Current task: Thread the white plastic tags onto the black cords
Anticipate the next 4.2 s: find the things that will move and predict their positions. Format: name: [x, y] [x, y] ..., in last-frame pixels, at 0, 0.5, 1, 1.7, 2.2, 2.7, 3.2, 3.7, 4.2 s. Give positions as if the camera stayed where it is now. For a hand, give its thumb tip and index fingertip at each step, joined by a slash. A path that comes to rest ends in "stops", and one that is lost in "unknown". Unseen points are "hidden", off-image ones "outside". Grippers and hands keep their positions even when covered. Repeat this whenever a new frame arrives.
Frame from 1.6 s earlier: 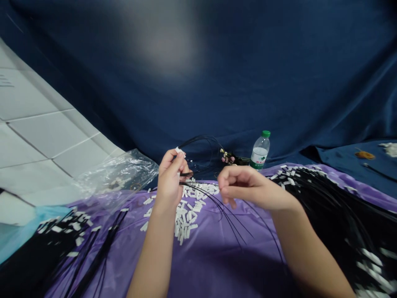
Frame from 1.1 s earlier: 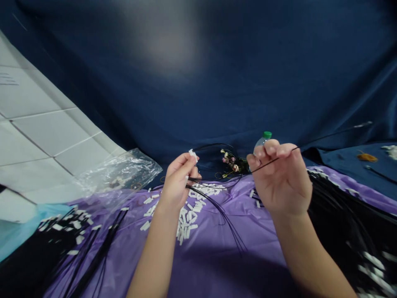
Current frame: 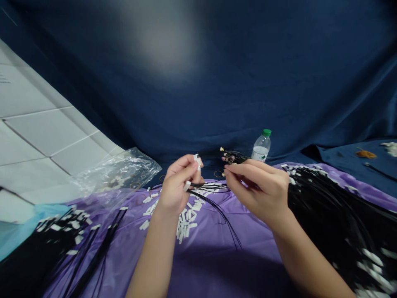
bunch of black cords with white end tags: [203, 183] [204, 184] [204, 185] [205, 185] [197, 175] [195, 174] [194, 175] [201, 177] [206, 180]
left hand: [200, 161]/[200, 167] [201, 162]/[200, 169] [204, 163]/[203, 169] [205, 160]/[201, 165] [186, 153]/[184, 159] [188, 152]/[183, 161] [190, 153]/[186, 161] [193, 157]/[191, 159] [197, 162]/[195, 160]
right hand: [231, 172]/[224, 173] [230, 181]/[221, 180] [226, 176]/[220, 176] [224, 170]/[220, 162] [203, 187]/[199, 189] [209, 180]/[204, 182] [275, 135]/[263, 142] [221, 172]/[222, 180] [220, 173]/[221, 181]

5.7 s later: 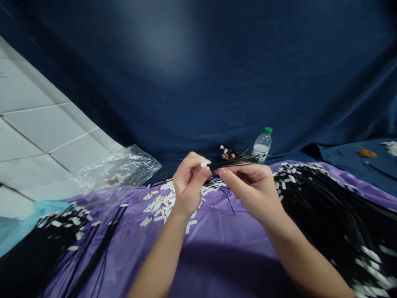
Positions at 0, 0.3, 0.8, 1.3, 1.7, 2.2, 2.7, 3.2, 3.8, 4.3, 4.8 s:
bunch of black cords with white end tags: [212, 174] [197, 170] [195, 167] [196, 170] [196, 169] [188, 165] [199, 173] [205, 181] [207, 183] [212, 183] [194, 169]
left hand: [209, 168]/[209, 164] [185, 148]/[185, 153] [180, 148]/[185, 150] [185, 149]/[191, 150] [187, 151]/[192, 151] [183, 152]/[187, 153] [194, 150]/[189, 158] [201, 156]/[198, 163] [206, 158]/[205, 162] [212, 159]/[211, 162] [186, 149]/[184, 155]
right hand: [219, 172]/[216, 173] [241, 166]/[247, 158] [204, 190]/[202, 195] [202, 197]/[206, 206] [205, 183]/[209, 192] [261, 147]/[252, 149] [246, 183]/[246, 169] [224, 168]/[225, 173] [225, 167]/[226, 173] [222, 167]/[219, 171] [229, 172]/[227, 170]

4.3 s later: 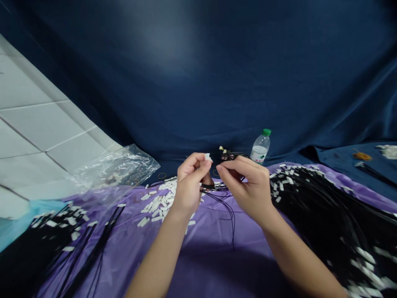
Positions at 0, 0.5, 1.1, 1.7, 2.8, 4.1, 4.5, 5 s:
bunch of black cords with white end tags: [211, 184] [193, 170] [193, 171] [194, 171] [189, 170] [203, 178] [206, 178] [210, 181]
left hand: [211, 160]/[210, 163] [185, 149]/[183, 155] [185, 150]/[184, 156] [185, 150]/[184, 156] [179, 148]/[176, 156] [200, 154]/[200, 158] [205, 159]/[205, 158] [211, 161]/[211, 161]
right hand: [221, 168]/[218, 172] [228, 173]/[226, 172] [210, 180]/[205, 184] [210, 182]/[204, 185] [208, 189]/[202, 191] [221, 169]/[223, 178] [224, 169]/[229, 179] [219, 171]/[219, 177]

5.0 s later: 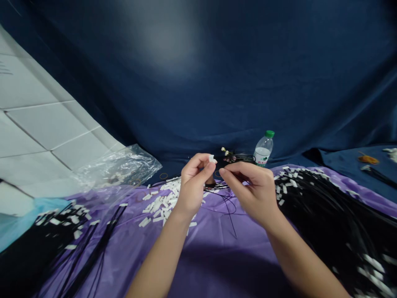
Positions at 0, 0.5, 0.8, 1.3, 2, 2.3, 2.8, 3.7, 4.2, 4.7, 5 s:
bunch of black cords with white end tags: [214, 182] [185, 163] [181, 162] [182, 165] [184, 164] [196, 172] [213, 181] [214, 183] [210, 180] [205, 175] [207, 175]
left hand: [215, 162]/[214, 162] [169, 147]/[174, 148] [168, 148]/[172, 148] [167, 148]/[172, 148] [172, 147]/[174, 152] [190, 149]/[187, 155] [209, 157]/[211, 162] [212, 158]/[214, 164] [205, 155]/[203, 161] [199, 152]/[195, 159] [200, 153]/[195, 161]
right hand: [223, 172]/[222, 178] [216, 180]/[215, 183] [207, 191]/[207, 202] [203, 200]/[203, 208] [315, 149]/[273, 150] [274, 178]/[264, 189] [227, 167]/[237, 181] [223, 172]/[225, 175] [240, 159]/[237, 169] [300, 147]/[291, 162] [286, 161]/[277, 168]

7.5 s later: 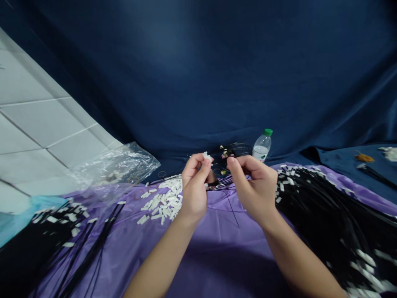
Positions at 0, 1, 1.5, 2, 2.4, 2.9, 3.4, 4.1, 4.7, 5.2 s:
bunch of black cords with white end tags: [216, 181] [218, 182] [218, 182] [217, 182] [218, 183] [218, 183] [218, 183] [215, 183] [184, 167] [178, 165]
left hand: [210, 158]/[210, 165] [211, 158]/[211, 164] [213, 159]/[212, 163] [211, 159]/[212, 162] [210, 159]/[212, 161] [210, 159]/[212, 160] [214, 159]/[214, 162] [211, 158]/[209, 164] [174, 146]/[177, 151] [166, 148]/[169, 152]
right hand: [232, 160]/[229, 173] [229, 162]/[229, 175] [230, 161]/[229, 174] [230, 162]/[230, 175] [229, 162]/[231, 177] [228, 162]/[229, 176] [231, 161]/[232, 177] [219, 167]/[218, 170] [228, 175]/[219, 173] [216, 183]/[210, 181]

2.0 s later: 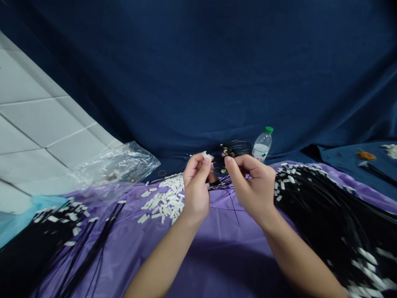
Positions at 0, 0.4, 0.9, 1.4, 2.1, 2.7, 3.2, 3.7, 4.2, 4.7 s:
bunch of black cords with white end tags: [216, 181] [217, 181] [217, 182] [217, 182] [214, 182] [183, 166] [177, 164] [190, 167] [204, 172] [207, 174]
left hand: [210, 157]/[211, 161] [209, 157]/[211, 159] [209, 158]/[210, 159] [213, 158]/[213, 160] [210, 157]/[208, 163] [173, 145]/[175, 150] [164, 147]/[168, 151] [185, 146]/[183, 151] [201, 151]/[203, 153] [205, 152]/[206, 153]
right hand: [229, 160]/[229, 174] [228, 161]/[230, 175] [227, 161]/[229, 175] [230, 159]/[231, 176] [218, 166]/[217, 169] [227, 174]/[218, 172] [215, 182]/[209, 180] [238, 153]/[236, 151] [217, 164]/[215, 166] [220, 164]/[217, 165]

